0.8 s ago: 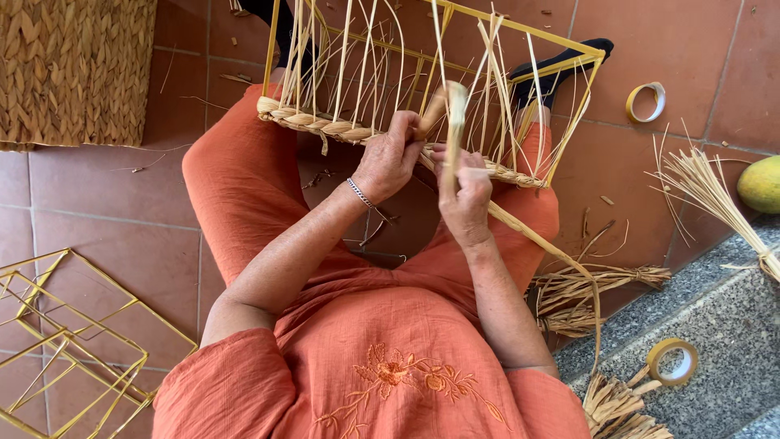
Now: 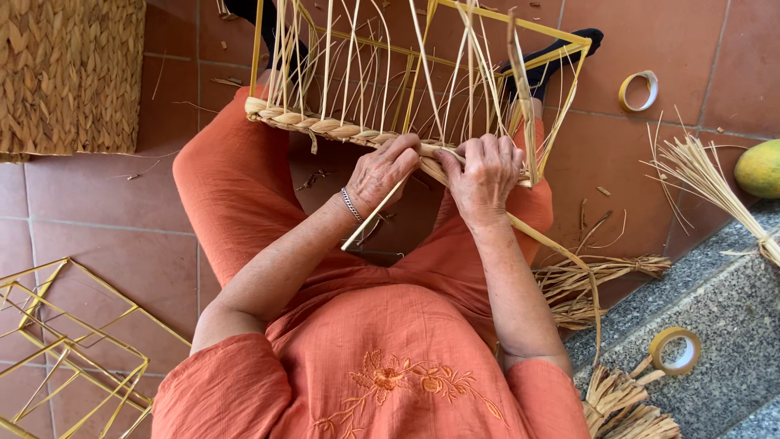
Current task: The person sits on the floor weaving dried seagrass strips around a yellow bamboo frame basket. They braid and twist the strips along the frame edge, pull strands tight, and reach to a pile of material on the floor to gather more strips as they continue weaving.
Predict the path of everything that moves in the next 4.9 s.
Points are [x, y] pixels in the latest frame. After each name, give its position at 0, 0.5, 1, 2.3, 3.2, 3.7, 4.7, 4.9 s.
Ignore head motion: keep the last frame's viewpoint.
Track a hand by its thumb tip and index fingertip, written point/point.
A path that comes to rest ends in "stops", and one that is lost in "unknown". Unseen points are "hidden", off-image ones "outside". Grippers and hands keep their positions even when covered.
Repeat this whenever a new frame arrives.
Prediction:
dried seagrass strip: [542, 240] [546, 252] [557, 254] [618, 164] [526, 158] [514, 132] [488, 169] [527, 186]
dried seagrass strip: [519, 73] [544, 189] [472, 180] [537, 227] [537, 227] [537, 227] [481, 219] [454, 183]
left hand: [414, 165]/[413, 158] [419, 131]/[416, 125] [418, 138]/[418, 112] [436, 171]/[460, 139] [433, 159]/[445, 128] [442, 146]/[437, 135] [447, 163]/[444, 151] [440, 169]/[438, 161]
right hand: [437, 152]/[461, 154] [448, 179]/[461, 187] [464, 201]/[478, 195] [465, 167]/[459, 161] [458, 157]/[464, 131] [471, 164]/[472, 157] [582, 190]/[535, 151] [457, 175]/[473, 157]

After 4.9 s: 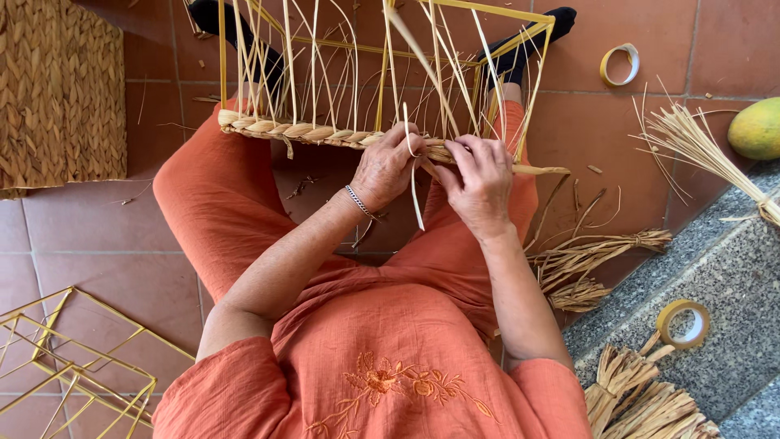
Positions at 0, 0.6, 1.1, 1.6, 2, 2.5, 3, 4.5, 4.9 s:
dried seagrass strip: [509, 168] [510, 183] [512, 177] [576, 173] [477, 76] [451, 157] [448, 48] [418, 74] [443, 74]
dried seagrass strip: [431, 171] [426, 175] [435, 180] [457, 174] [528, 164] [535, 162] [535, 162] [555, 193] [584, 229]
left hand: [422, 160]/[418, 152] [422, 140]/[415, 134] [424, 139]/[416, 97] [416, 157]/[431, 143] [424, 143]/[419, 133] [438, 151]/[436, 143] [442, 164]/[438, 153] [436, 138]/[444, 130] [431, 173]/[456, 144]
right hand: [439, 165]/[452, 144] [426, 164]/[448, 172] [433, 192]/[454, 182] [476, 158]/[482, 156] [444, 159]/[448, 146] [453, 167]/[442, 155] [497, 147]/[501, 136] [469, 210]/[486, 225] [497, 199]/[510, 193]

